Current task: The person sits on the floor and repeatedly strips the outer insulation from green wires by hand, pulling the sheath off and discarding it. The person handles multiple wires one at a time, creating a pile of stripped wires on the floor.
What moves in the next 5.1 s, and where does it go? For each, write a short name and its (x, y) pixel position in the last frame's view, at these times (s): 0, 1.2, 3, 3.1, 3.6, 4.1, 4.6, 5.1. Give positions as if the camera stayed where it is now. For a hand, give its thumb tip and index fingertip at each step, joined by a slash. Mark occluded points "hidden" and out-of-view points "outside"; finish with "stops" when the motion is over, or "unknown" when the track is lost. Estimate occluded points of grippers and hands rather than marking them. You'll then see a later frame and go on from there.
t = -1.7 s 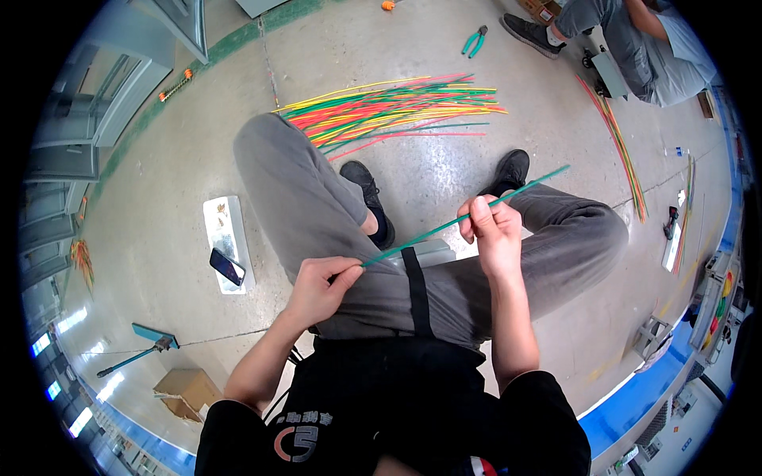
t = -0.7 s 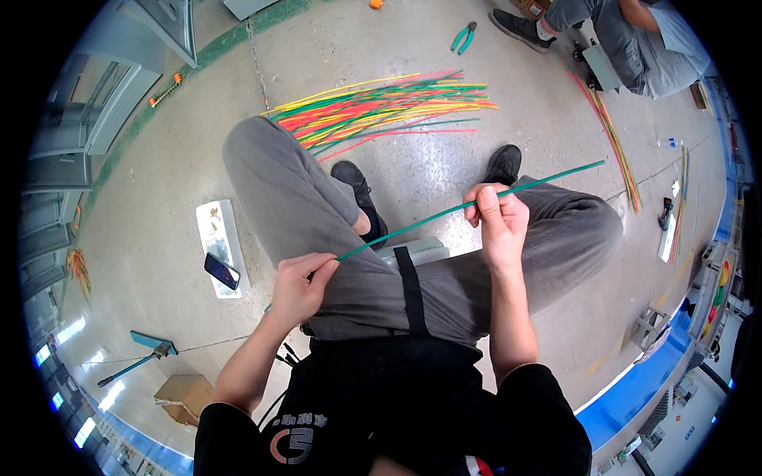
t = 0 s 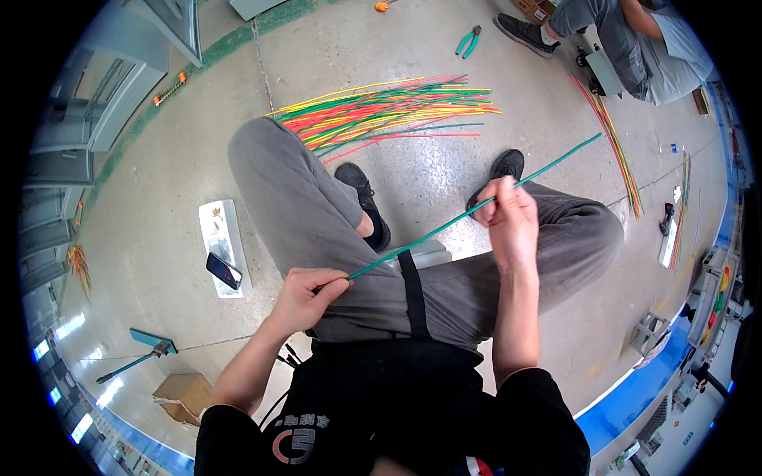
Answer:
green wire: (462, 217) (486, 207) (500, 196) (474, 191) (411, 226) (403, 226) (388, 220) (363, 254)
left hand: (346, 284)/(348, 281) (347, 267)/(348, 265) (350, 226)/(352, 220) (336, 223)/(338, 218) (318, 237)/(316, 234) (313, 244)/(312, 241) (312, 240)/(310, 235) (366, 257)/(364, 250)
right hand: (512, 178)/(491, 197) (484, 196)/(469, 206) (450, 196)/(430, 205) (409, 196)/(390, 207) (538, 208)/(514, 216) (535, 205)/(516, 211) (549, 197)/(522, 203) (437, 226)/(419, 234)

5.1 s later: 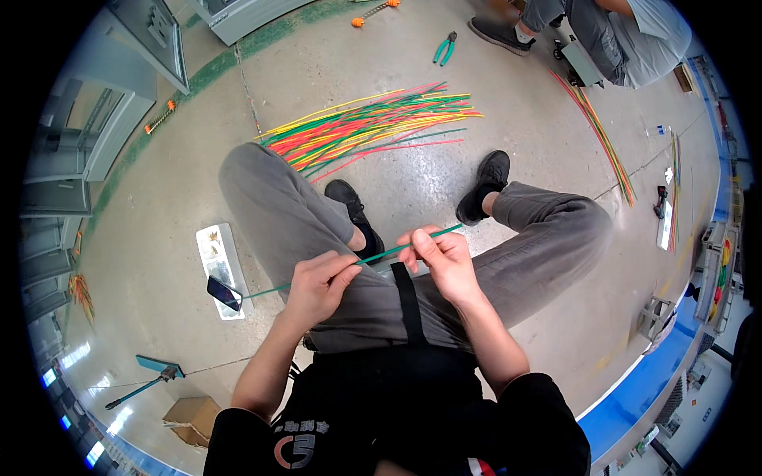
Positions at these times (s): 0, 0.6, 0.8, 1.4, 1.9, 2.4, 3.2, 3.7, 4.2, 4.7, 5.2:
green wire: (352, 265) (351, 287) (354, 288) (355, 280) (357, 279) (358, 287) (361, 275) (363, 275) (366, 265) (381, 264) (380, 268)
left hand: (356, 269)/(353, 262) (400, 266)/(400, 259) (401, 270)/(401, 264) (395, 266)/(394, 261) (395, 266)/(395, 258) (411, 266)/(414, 261) (399, 260)/(399, 257) (397, 264)/(396, 259) (384, 260)/(381, 255) (387, 269)/(387, 263) (385, 271)/(385, 267)
right hand: (421, 233)/(405, 242) (425, 238)/(411, 254) (427, 238)/(413, 256) (434, 231)/(421, 246) (439, 226)/(427, 242) (435, 233)/(421, 252) (453, 220)/(438, 235) (459, 214)/(445, 233) (473, 212)/(459, 225) (476, 208)/(456, 230) (463, 219)/(451, 231)

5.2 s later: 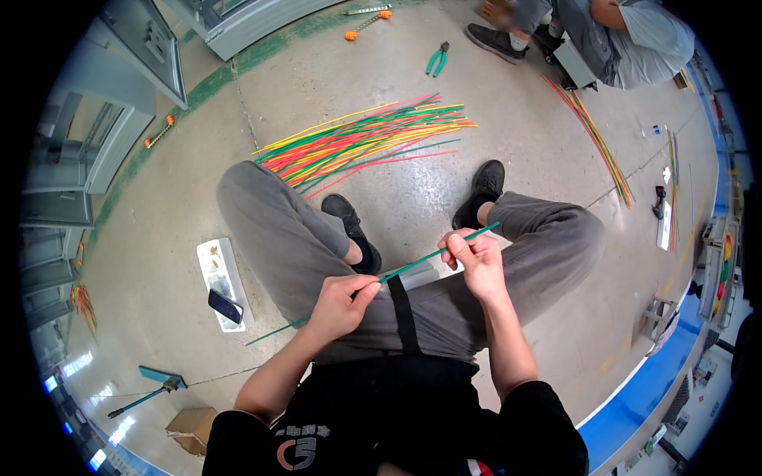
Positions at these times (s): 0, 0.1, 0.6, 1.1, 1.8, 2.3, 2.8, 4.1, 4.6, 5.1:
green wire: (373, 283) (373, 281) (382, 279) (376, 276) (376, 281) (388, 276) (398, 264) (404, 252) (415, 234) (425, 226)
left hand: (378, 286)/(378, 282) (379, 286)/(379, 281) (371, 287)/(371, 283) (370, 281)/(367, 279) (370, 288)/(367, 284) (360, 293)/(360, 288) (357, 287)/(357, 284) (347, 284)/(345, 280) (334, 278)/(333, 277) (318, 293)/(318, 291)
right hand: (453, 234)/(442, 245) (454, 232)/(442, 246) (457, 229)/(442, 243) (477, 219)/(459, 232) (466, 218)/(453, 240) (494, 211)/(478, 229) (460, 216)/(444, 230) (455, 216)/(440, 230) (437, 212)/(426, 224) (464, 191)/(452, 208)

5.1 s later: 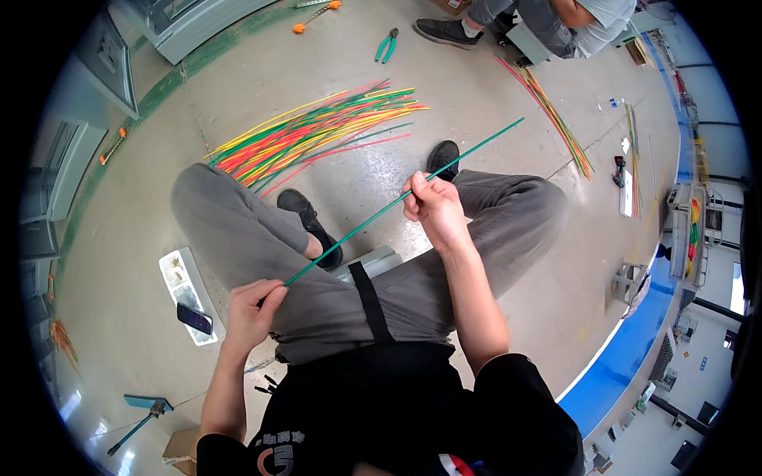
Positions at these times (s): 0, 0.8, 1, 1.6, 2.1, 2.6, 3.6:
green wire: (383, 211) (344, 215) (326, 193) hidden hidden hidden hidden
left hand: (282, 291)/(283, 289) (250, 281)/(249, 278) (221, 261)/(218, 258) (196, 215)/(190, 201) (225, 260)/(219, 244) (223, 302)/(214, 288) (219, 333)/(226, 336)
right hand: (421, 172)/(410, 191) (410, 165)/(395, 182) (481, 126)/(456, 137) (510, 109)/(494, 108) (440, 93)/(421, 93) (283, 112)/(275, 114) (217, 218)/(217, 210)

